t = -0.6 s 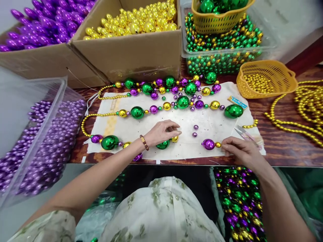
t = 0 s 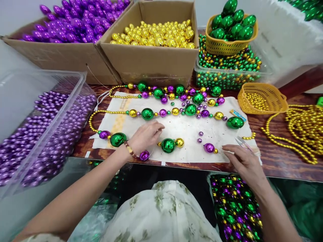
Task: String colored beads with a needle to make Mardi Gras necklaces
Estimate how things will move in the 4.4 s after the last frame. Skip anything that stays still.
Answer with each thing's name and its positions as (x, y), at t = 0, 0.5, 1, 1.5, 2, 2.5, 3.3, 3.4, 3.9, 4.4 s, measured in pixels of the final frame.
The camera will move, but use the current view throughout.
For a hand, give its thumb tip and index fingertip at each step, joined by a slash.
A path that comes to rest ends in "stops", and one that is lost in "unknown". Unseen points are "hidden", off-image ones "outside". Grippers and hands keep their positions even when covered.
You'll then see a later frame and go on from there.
unfinished multicolored bead necklace: (119, 140) (118, 140) (117, 138) (115, 138) (124, 124) (124, 127) (124, 126) (124, 126) (127, 123) (127, 123)
left hand: (164, 131)/(167, 130) (159, 144)/(162, 145) (157, 143)/(160, 144) (160, 132)/(163, 133) (162, 119)/(163, 121) (163, 121)/(165, 121) (163, 113)/(164, 111) (163, 114)/(165, 111) (168, 119)/(170, 113) (192, 139)/(197, 137)
right hand: (227, 154)/(222, 149) (165, 153)/(163, 147) (162, 141)/(161, 142) (178, 118)/(176, 122) (186, 115)/(185, 120) (188, 119)/(187, 122) (186, 117)/(184, 118) (189, 117)/(187, 117) (226, 133)/(221, 134) (232, 145)/(227, 145)

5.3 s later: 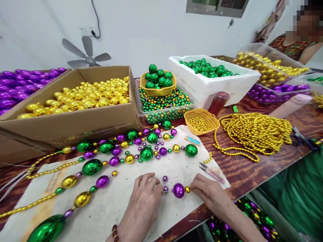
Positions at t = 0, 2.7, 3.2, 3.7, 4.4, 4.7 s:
purple oval bead: (178, 190) (178, 190) (178, 190) (178, 192) (185, 174) (189, 174)
small gold bead: (187, 190) (187, 190) (187, 190) (187, 192) (192, 181) (196, 181)
long threaded needle: (170, 191) (170, 191) (170, 191) (172, 191) (181, 169) (183, 167)
right hand: (195, 187)/(192, 193) (191, 192)/(190, 201) (191, 191)/(190, 198) (193, 190)/(190, 195) (197, 183)/(195, 187) (201, 184)/(200, 188)

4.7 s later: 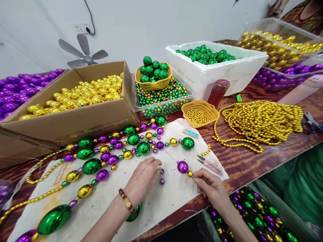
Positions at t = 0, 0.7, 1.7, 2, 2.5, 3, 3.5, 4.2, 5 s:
purple oval bead: (183, 167) (187, 163) (184, 165) (183, 164) (181, 165) (171, 162) (168, 163) (168, 174) (177, 172)
small gold bead: (190, 173) (193, 170) (190, 171) (190, 170) (187, 171) (176, 169) (173, 170) (175, 180) (184, 176)
small green bead: hidden hidden hidden hidden (146, 138) (150, 173) (147, 168) (144, 157) (169, 168)
small light purple bead: (162, 182) (162, 182) (162, 182) (162, 182) (162, 182) (182, 213) (137, 241) stops
long threaded needle: (176, 161) (181, 157) (177, 158) (177, 158) (174, 159) (167, 156) (164, 158) (161, 170) (173, 170)
left hand: (159, 169)/(162, 169) (145, 132)/(146, 133) (147, 139)/(142, 142) (148, 142)/(144, 144) (149, 134)/(149, 136) (153, 167)/(155, 165) (147, 167)/(151, 165) (142, 156)/(146, 154) (166, 164)/(170, 164)
right hand: (195, 177)/(194, 180) (197, 173)/(195, 177) (194, 174)/(194, 177) (194, 174)/(194, 177) (193, 174)/(192, 178) (181, 175)/(177, 177) (179, 177)/(176, 179) (184, 185)/(181, 189) (188, 177)/(186, 177)

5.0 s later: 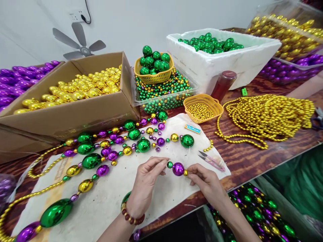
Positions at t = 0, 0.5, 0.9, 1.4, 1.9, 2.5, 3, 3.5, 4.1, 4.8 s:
purple oval bead: (178, 169) (181, 168) (184, 167) (186, 165) (187, 163) (187, 159) stops
small gold bead: (186, 173) hidden hidden hidden (190, 156) stops
gold oval bead: (144, 186) (144, 186) (144, 186) (144, 186) (144, 186) (145, 174) (141, 156) (142, 157) (141, 157) (156, 165)
small green bead: (170, 165) (175, 166) (180, 166) (185, 167) stops
long threaded needle: (174, 167) (173, 169) (187, 142) (198, 156) (189, 162) (179, 168) (165, 178) (166, 177) (166, 178) (168, 174)
left hand: (167, 161)/(171, 161) (173, 166)/(177, 168) (176, 166)/(180, 154) (189, 169)/(195, 167) (186, 172)/(194, 165) (147, 179)/(150, 170) (136, 157)/(138, 155) (137, 158)/(139, 156) (136, 159)/(138, 155) (155, 169)/(156, 159)
right hand: (190, 174)/(188, 173) (177, 170)/(170, 170) (187, 154)/(185, 162) (203, 157)/(198, 162) (241, 189)/(235, 193) (190, 187)/(184, 184) (184, 193)/(175, 190) (184, 193)/(176, 189) (182, 194)/(176, 191) (180, 185)/(174, 184)

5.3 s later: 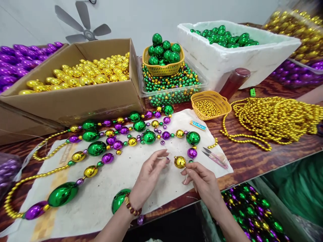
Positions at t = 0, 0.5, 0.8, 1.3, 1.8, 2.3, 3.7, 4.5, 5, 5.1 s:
gold oval bead: (180, 162) (184, 165) (184, 169) (181, 169) (171, 171) hidden (183, 171) stops
large green oval bead: (121, 201) (121, 201) (121, 201) (121, 201) (121, 201) (121, 201) (122, 150) (142, 168) (157, 168) (159, 165)
small light purple bead: (167, 159) (164, 154) (155, 151) (150, 152) (166, 167) (171, 175) hidden hidden hidden hidden
small light purple bead: (141, 220) (141, 220) (141, 220) (141, 220) (141, 220) (141, 220) (141, 220) (141, 220) (141, 220) (139, 213)
long threaded needle: (174, 157) (175, 156) (173, 162) (169, 162) (161, 165) (159, 165) (153, 167) (161, 174) (153, 155) (155, 151)
left hand: (167, 161)/(169, 152) (167, 157)/(167, 152) (155, 150)/(157, 144) (149, 151)/(151, 147) (155, 155)/(158, 158) (152, 162)/(157, 158) (117, 149)/(121, 147) (141, 172)/(142, 151) (147, 201)/(154, 184) (144, 218)/(152, 214)
right hand: (189, 168)/(186, 169) (192, 170)/(190, 173) (194, 173)/(190, 176) (190, 174)/(188, 177) (184, 170)/(180, 173) (166, 167)/(165, 170) (171, 181)/(165, 180) (167, 177)/(162, 180) (170, 175)/(166, 178) (171, 174)/(168, 177)

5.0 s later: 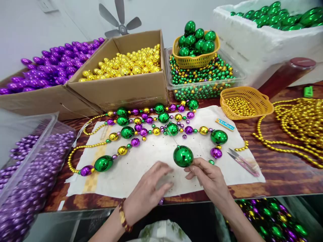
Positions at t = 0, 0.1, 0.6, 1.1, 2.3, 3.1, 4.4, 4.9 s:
large green oval bead: (183, 156) (185, 154) (182, 156) (182, 156) (177, 159) (168, 162) (153, 167) (154, 166)
small light purple bead: (161, 201) (160, 194) (155, 162) hidden hidden hidden hidden hidden
long threaded needle: (177, 144) (179, 140) (175, 144) (175, 145) (169, 148) (160, 154) (147, 162) (146, 162)
unfinished multicolored bead necklace: (103, 163) (103, 163) (103, 163) (103, 163) (101, 165) (103, 171) (91, 188) (92, 189)
left hand: (171, 183)/(178, 170) (166, 197)/(173, 195) (155, 164)/(160, 161) (152, 130)/(152, 131) (150, 143)/(152, 143) (159, 161)/(161, 157) (143, 162)/(148, 159) (144, 163)/(149, 160)
right hand: (193, 166)/(188, 167) (194, 165)/(190, 167) (193, 166)/(189, 169) (193, 167)/(190, 170) (189, 169)/(185, 172) (177, 170)/(174, 175) (168, 171)/(162, 172) (168, 171)/(164, 172)

